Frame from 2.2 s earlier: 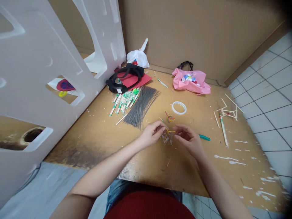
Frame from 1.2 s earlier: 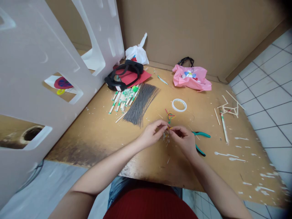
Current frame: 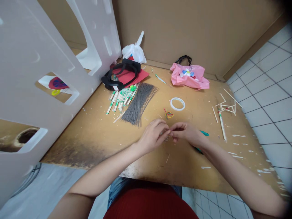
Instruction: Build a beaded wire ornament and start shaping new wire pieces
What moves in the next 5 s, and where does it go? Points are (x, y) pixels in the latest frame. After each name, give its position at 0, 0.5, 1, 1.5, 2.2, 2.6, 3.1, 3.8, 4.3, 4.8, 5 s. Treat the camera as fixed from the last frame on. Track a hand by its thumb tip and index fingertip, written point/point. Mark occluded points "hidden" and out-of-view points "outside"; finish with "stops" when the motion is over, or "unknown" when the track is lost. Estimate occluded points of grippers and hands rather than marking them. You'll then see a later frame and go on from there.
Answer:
left hand: (168, 132)/(169, 130) (168, 134)/(168, 132) (167, 132)/(169, 132) (168, 135)/(169, 136) (169, 137)/(169, 137) (171, 137)/(172, 134) (172, 136)/(172, 135) (170, 136)/(172, 135) (169, 134)/(171, 134) (169, 129)/(167, 128) (168, 127)/(166, 126)
right hand: (169, 134)/(169, 133) (170, 132)/(170, 132) (170, 132)/(171, 132) (170, 132)/(173, 132) (170, 135)/(174, 135) (172, 135)/(175, 134) (177, 134)/(175, 134) (174, 140)/(171, 141) (175, 141)/(173, 143) (176, 135)/(174, 125) (173, 133)/(170, 130)

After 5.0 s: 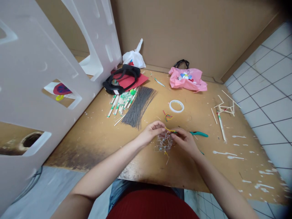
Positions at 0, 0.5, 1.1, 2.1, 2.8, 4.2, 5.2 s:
beaded wire ornament: (165, 141) (172, 134) (170, 140) (166, 143) (165, 139) (166, 145) (162, 135)
short red wire piece: (168, 116) (168, 116) (168, 116) (168, 116) (168, 116) (174, 108) (172, 114)
short green wire piece: (167, 117) (167, 117) (167, 117) (167, 117) (167, 117) (172, 109) (170, 110)
short yellow wire piece: (170, 119) (170, 119) (170, 119) (170, 119) (170, 119) (172, 112) (169, 114)
left hand: (167, 129)/(165, 128) (167, 130)/(163, 130) (166, 132)/(164, 132) (159, 128)/(159, 130) (159, 124)/(158, 125) (163, 132)/(162, 133) (163, 129)/(162, 129)
right hand: (172, 135)/(169, 132) (181, 128)/(179, 129) (175, 132)/(173, 129) (174, 117)/(172, 117) (181, 119)/(180, 118) (176, 109)/(173, 105) (172, 113)/(174, 112)

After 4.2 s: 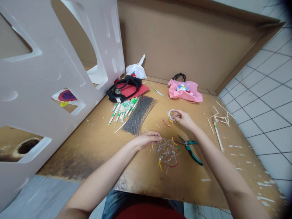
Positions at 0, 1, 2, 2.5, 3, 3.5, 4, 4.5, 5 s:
beaded wire ornament: (166, 153) (162, 143) (164, 138) (164, 142) (165, 147) (164, 149) (164, 149) (164, 148) (165, 147)
short red wire piece: (172, 117) (171, 123) (165, 133) (166, 136) (168, 140) (167, 140) (167, 141) (167, 139) (168, 138)
right hand: (174, 118)/(171, 114) (172, 122)/(173, 121) (164, 135)/(163, 138) (167, 138)/(165, 140) (170, 142)/(171, 143) (170, 141)/(168, 141) (166, 144)/(166, 143) (167, 139)/(169, 140) (168, 142)/(171, 140)

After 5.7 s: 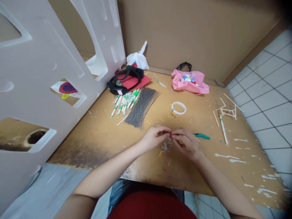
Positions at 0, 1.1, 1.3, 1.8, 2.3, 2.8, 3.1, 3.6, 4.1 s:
beaded wire ornament: (167, 143) (169, 136) (170, 138) (171, 142) (170, 141) (170, 141) (173, 138) (169, 140) (171, 143)
left hand: (170, 134)/(173, 134) (167, 133)/(170, 134) (168, 135)/(172, 135) (169, 136)/(171, 135) (169, 135)/(170, 134) (168, 135)/(169, 136) (170, 140)/(170, 141) (168, 133)/(171, 130) (169, 135)/(172, 136)
right hand: (174, 137)/(172, 139) (176, 133)/(175, 132) (175, 132)/(174, 130) (172, 136)/(171, 135) (171, 134)/(171, 134) (170, 133)/(172, 134) (172, 135)/(175, 134) (175, 136)/(174, 137) (174, 139)/(173, 140)

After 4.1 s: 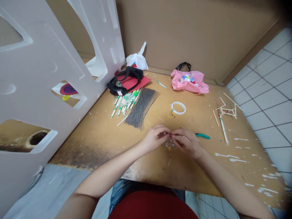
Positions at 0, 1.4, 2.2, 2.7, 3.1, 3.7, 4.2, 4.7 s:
beaded wire ornament: (170, 142) (167, 136) (173, 133) (172, 133) (173, 136) (174, 142) (174, 138) (173, 137)
short red wire piece: (171, 135) (165, 127) (174, 122) (174, 122) (178, 126) (178, 131) (177, 126) (177, 125)
left hand: (169, 135)/(171, 135) (164, 126)/(162, 126) (170, 133)/(169, 134) (169, 129)/(167, 132) (167, 130)/(165, 131) (168, 137)/(165, 138) (166, 131)/(161, 131) (166, 129)/(161, 130)
right hand: (173, 138)/(172, 139) (168, 143)/(170, 129) (176, 136)/(178, 130) (175, 138)/(177, 131) (180, 137)/(178, 129) (182, 139)/(179, 138) (183, 137)/(179, 134) (183, 135)/(179, 135)

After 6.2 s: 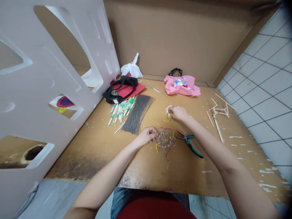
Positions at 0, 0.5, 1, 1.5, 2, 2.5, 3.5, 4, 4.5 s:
beaded wire ornament: (165, 140) (165, 139) (163, 137) (163, 136) (167, 134) (167, 135) (166, 134) (168, 135) (169, 136)
short red wire piece: (166, 128) (168, 129) (164, 124) (166, 124) (170, 125) (172, 127) (172, 129) stops
short green wire piece: (168, 114) (172, 107) (177, 115) (177, 128) (169, 133) (169, 137) stops
short yellow wire piece: (168, 117) (170, 108) (167, 119) stops
left hand: (159, 135)/(157, 135) (161, 135)/(158, 135) (159, 132)/(160, 133) (161, 133)/(165, 134) (164, 135)/(168, 132) (162, 137)/(166, 132) (161, 137)/(162, 138) (163, 138)/(168, 136) (164, 140)/(168, 137)
right hand: (171, 113)/(170, 113) (173, 111)/(174, 112) (180, 115)/(181, 115) (182, 131)/(185, 132) (170, 135)/(172, 137) (170, 138)/(174, 140) (169, 140)/(172, 143) (172, 139)/(175, 142) (171, 141)/(175, 144)

